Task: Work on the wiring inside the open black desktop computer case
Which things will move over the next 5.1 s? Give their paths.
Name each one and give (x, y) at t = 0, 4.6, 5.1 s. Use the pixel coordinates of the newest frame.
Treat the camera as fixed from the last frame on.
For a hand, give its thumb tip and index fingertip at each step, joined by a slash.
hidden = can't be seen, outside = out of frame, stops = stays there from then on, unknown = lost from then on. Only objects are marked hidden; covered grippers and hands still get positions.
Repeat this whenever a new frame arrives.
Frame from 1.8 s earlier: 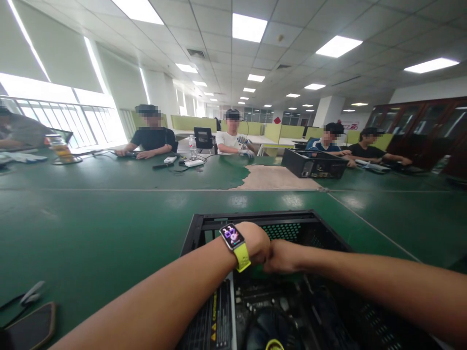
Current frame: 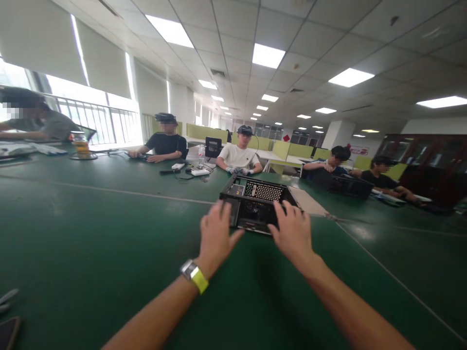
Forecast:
black computer case with perforated mesh panel: (259, 202) (329, 199) (329, 199)
black computer case with mesh panel and red rear ports: hidden (257, 206) (242, 177)
left hand: (237, 241)/(230, 220) (234, 244)/(235, 217) (226, 305)/(214, 317)
right hand: (276, 232)/(275, 214) (276, 232)/(278, 216) outside

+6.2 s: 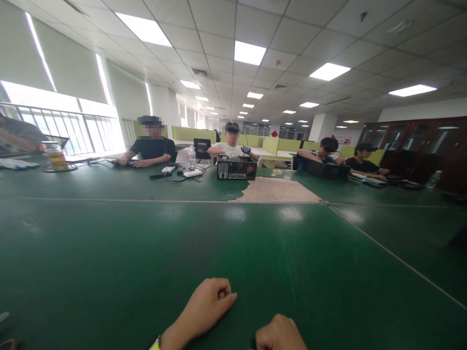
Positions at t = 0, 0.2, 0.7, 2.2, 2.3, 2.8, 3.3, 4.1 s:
black computer case with silver power supply: outside outside outside outside outside outside (365, 238) (254, 293)
left hand: (235, 295)/(227, 306) (235, 295)/(228, 307) (235, 295)/(226, 306) (235, 297)/(228, 308) (236, 297)/(228, 308) (238, 293)/(229, 306) (232, 266)/(231, 267) outside/(251, 286)

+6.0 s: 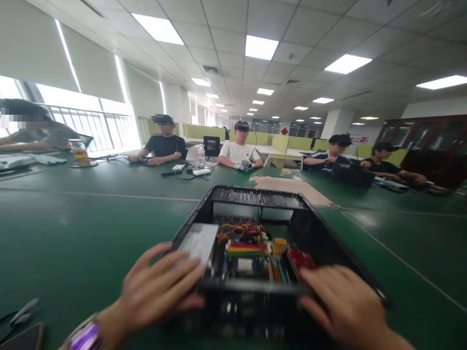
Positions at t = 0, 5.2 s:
black computer case with silver power supply: (259, 258) (358, 180)
left hand: (214, 258)/(217, 242) (245, 319)/(227, 329)

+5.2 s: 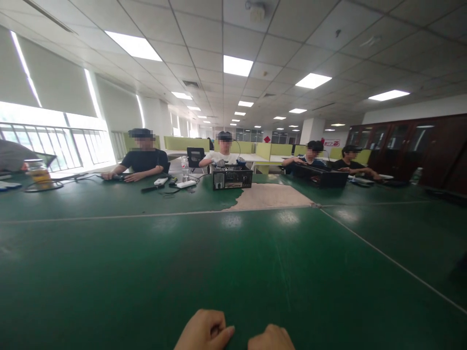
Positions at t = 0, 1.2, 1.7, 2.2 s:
left hand: (234, 329)/(215, 344) (232, 328)/(223, 346) stops

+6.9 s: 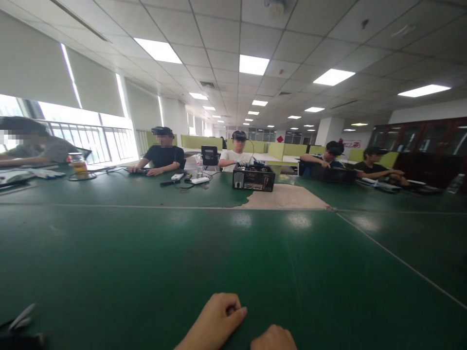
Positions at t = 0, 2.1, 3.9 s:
black computer case with silver power supply: hidden (431, 273) (272, 290)
left hand: (247, 311)/(239, 326) (243, 287)/(242, 278) unknown

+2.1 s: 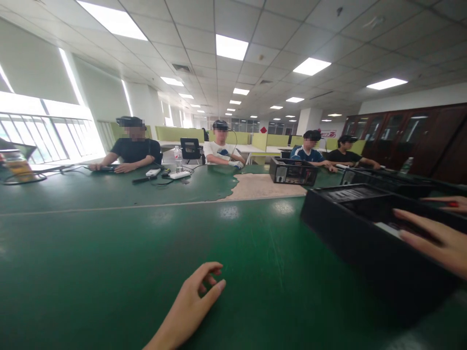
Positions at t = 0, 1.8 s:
black computer case with silver power supply: (387, 243) (255, 277)
right hand: (382, 234)/(369, 225) (253, 263)/(251, 254)

